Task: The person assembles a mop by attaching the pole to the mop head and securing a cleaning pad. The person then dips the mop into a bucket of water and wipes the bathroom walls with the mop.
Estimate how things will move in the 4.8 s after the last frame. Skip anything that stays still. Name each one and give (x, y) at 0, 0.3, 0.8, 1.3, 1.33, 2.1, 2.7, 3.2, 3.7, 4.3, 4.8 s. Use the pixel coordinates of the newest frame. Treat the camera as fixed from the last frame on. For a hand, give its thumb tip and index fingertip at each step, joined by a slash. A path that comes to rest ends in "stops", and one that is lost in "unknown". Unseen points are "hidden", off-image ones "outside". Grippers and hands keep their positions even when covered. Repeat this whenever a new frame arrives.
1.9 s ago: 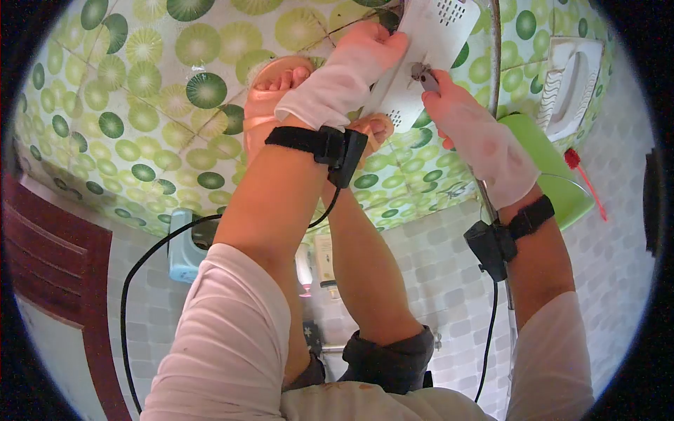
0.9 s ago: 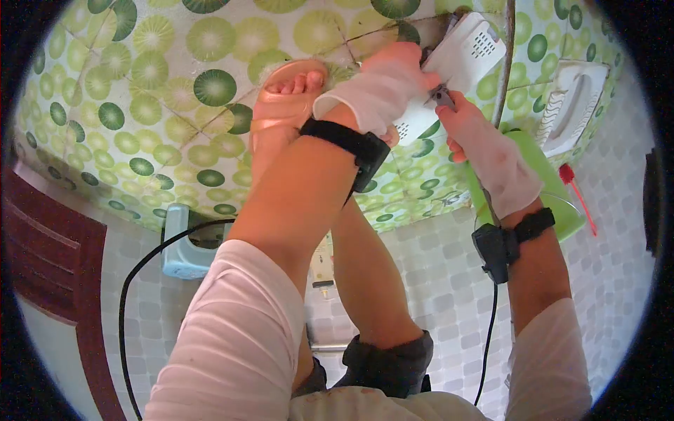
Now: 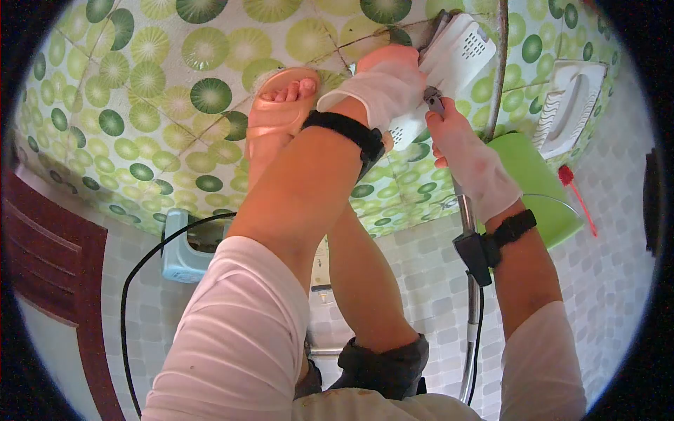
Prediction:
flat mop with white head and metal pole: (433, 97) (437, 99) (441, 104) (436, 104) (435, 99) (443, 116) (440, 119) (438, 115) (439, 110) (476, 127) (588, 383)
left hand: (422, 75)/(407, 66) (440, 86)/(413, 70) (442, 86)/(415, 69) (444, 64)/(409, 57) (447, 64)/(411, 60) (480, 74)/(440, 64) (467, 65)/(423, 62) (464, 61)/(424, 64) (467, 68)/(434, 59) (462, 62)/(451, 105) unknown
right hand: (433, 114)/(437, 107) (432, 109)/(437, 104) (446, 86)/(437, 109) (439, 88)/(433, 106) (439, 88)/(434, 106) (446, 101)/(433, 123) (443, 112)/(428, 137) (444, 112)/(434, 129) (449, 103)/(433, 125) (499, 354)/(507, 313) (546, 401)/(552, 388)

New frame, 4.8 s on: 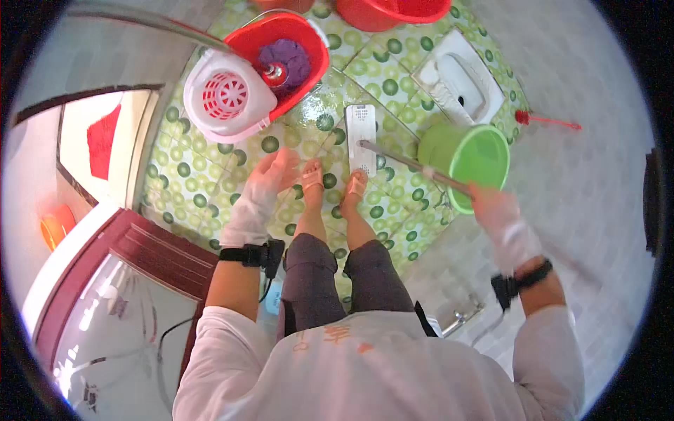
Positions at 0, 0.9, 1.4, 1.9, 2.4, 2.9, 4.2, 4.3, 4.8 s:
flat mop with white head and metal pole: (366, 144) (437, 301) (434, 321) (489, 337) (470, 370) (468, 324) (481, 327) (484, 334) (475, 348)
left hand: (280, 148)/(292, 152) (387, 268)/(375, 261) (435, 308)/(420, 296) (493, 408)/(507, 394) (518, 381)/(506, 379) outside (524, 380)/(509, 384) (527, 378)/(515, 381) (528, 372)/(528, 364)
right hand: (476, 196)/(473, 188) (452, 337)/(452, 332) (448, 355)/(447, 352) (462, 324)/(462, 319) (463, 329)/(456, 327) (456, 318)/(458, 315) (448, 297)/(449, 294) (441, 292)/(441, 290) (489, 338)/(488, 337)

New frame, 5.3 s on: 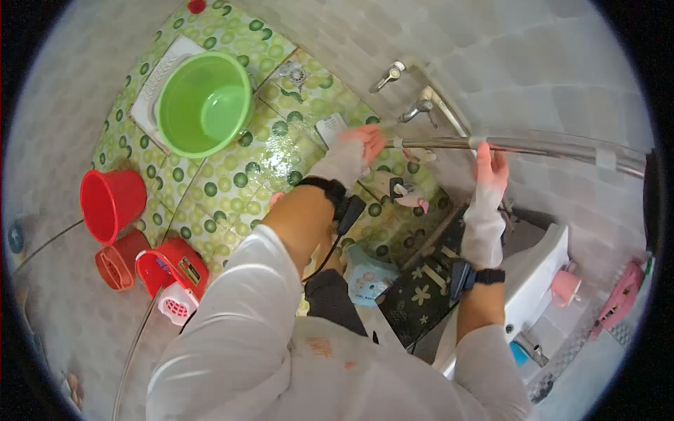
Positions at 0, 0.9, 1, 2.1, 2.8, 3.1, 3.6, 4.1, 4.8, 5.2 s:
flat mop with white head and metal pole: (398, 143) (345, 131) stops
left hand: (367, 124)/(378, 123) (392, 124)/(394, 136) (387, 132)/(387, 141) (389, 172)/(393, 170) (364, 150)/(353, 139) (372, 142)/(381, 145) (341, 140)/(355, 135) (349, 129)/(355, 116) (392, 112)/(391, 114) (383, 115)/(388, 113)
right hand: (482, 145)/(482, 146) (383, 128)/(379, 131) (379, 135)/(376, 138) (398, 167)/(403, 160) (356, 160)/(360, 152) (364, 152)/(360, 151) (338, 144)/(341, 138) (360, 135)/(358, 129) (383, 121)/(380, 118) (372, 120)/(374, 118)

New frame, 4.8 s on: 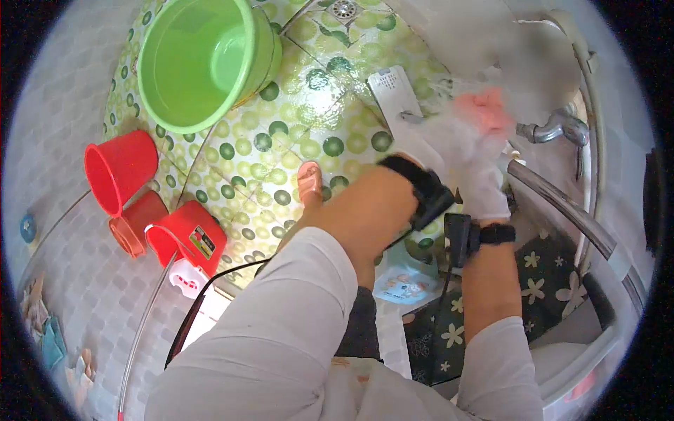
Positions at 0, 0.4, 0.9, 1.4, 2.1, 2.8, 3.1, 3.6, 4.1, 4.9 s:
flat mop with white head and metal pole: (404, 116) (404, 116) (404, 116) (404, 116) (404, 116) (404, 116) (404, 116) (405, 126) (417, 223) outside
green plastic bucket: (204, 60) (204, 60) (204, 60) (204, 60) (204, 60) (204, 60) (204, 60) (224, 50) (380, 85) (411, 118)
left hand: (504, 102)/(500, 104) (490, 103)/(497, 101) (481, 101)/(485, 97) (479, 89)/(480, 74) (523, 127)/(520, 106) (495, 114)/(489, 112) (308, 48)/(325, 71) (233, 96)/(240, 93) (347, 137)/(337, 126) (261, 207)/(264, 208)
right hand: (485, 112)/(478, 103) (466, 103)/(468, 100) (477, 104)/(484, 96) (483, 102)/(492, 103) (525, 130)/(518, 114) (477, 124)/(476, 120) (544, 188)/(555, 176) (526, 224)/(523, 223) (540, 372)/(527, 356) unknown

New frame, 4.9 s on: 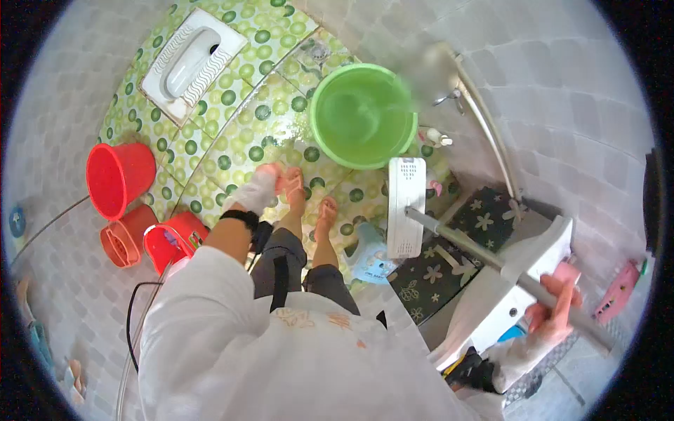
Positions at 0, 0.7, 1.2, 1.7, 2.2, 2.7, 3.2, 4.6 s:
flat mop with white head and metal pole: (412, 213) (392, 128) (380, 142) (368, 141) (347, 131) (349, 130) (333, 121) (346, 141)
right hand: (572, 282)/(559, 283) (278, 166)/(281, 144) (368, 177)/(368, 171) (422, 144)/(421, 141) (402, 129)/(402, 124) (396, 125)/(395, 123) (399, 124)/(397, 128) (410, 113)/(411, 103)

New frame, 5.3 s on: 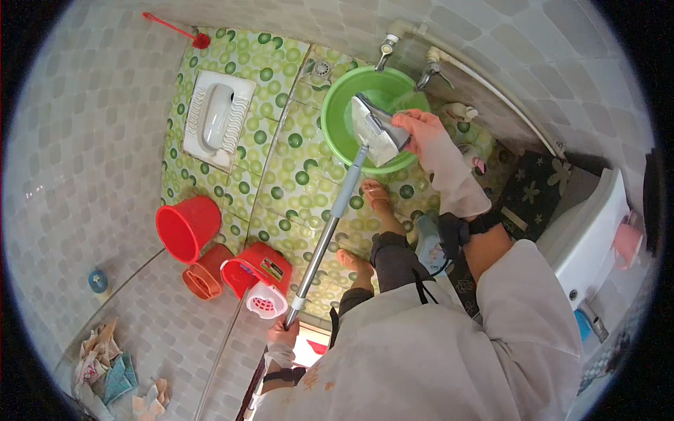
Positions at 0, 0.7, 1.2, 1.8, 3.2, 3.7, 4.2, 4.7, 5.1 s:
flat mop with white head and metal pole: (365, 146) (365, 135) (374, 161) (374, 131) (296, 305) (291, 286) (286, 271) (247, 281) (282, 232)
left hand: (297, 318)/(291, 320) (305, 303)/(302, 300) (305, 302)/(304, 296) (331, 255)/(330, 251) (321, 277)/(338, 210) (341, 251)/(325, 187) (330, 225)/(298, 175) (244, 211)/(244, 198) (281, 232)/(282, 188)
right hand: (396, 116)/(394, 118) (395, 116)/(387, 114) (446, 117)/(438, 103) (390, 170)/(393, 168) (316, 400)/(303, 381) (281, 394)/(274, 384) (260, 378)/(250, 381) (257, 376)/(211, 345) (306, 266)/(276, 218)

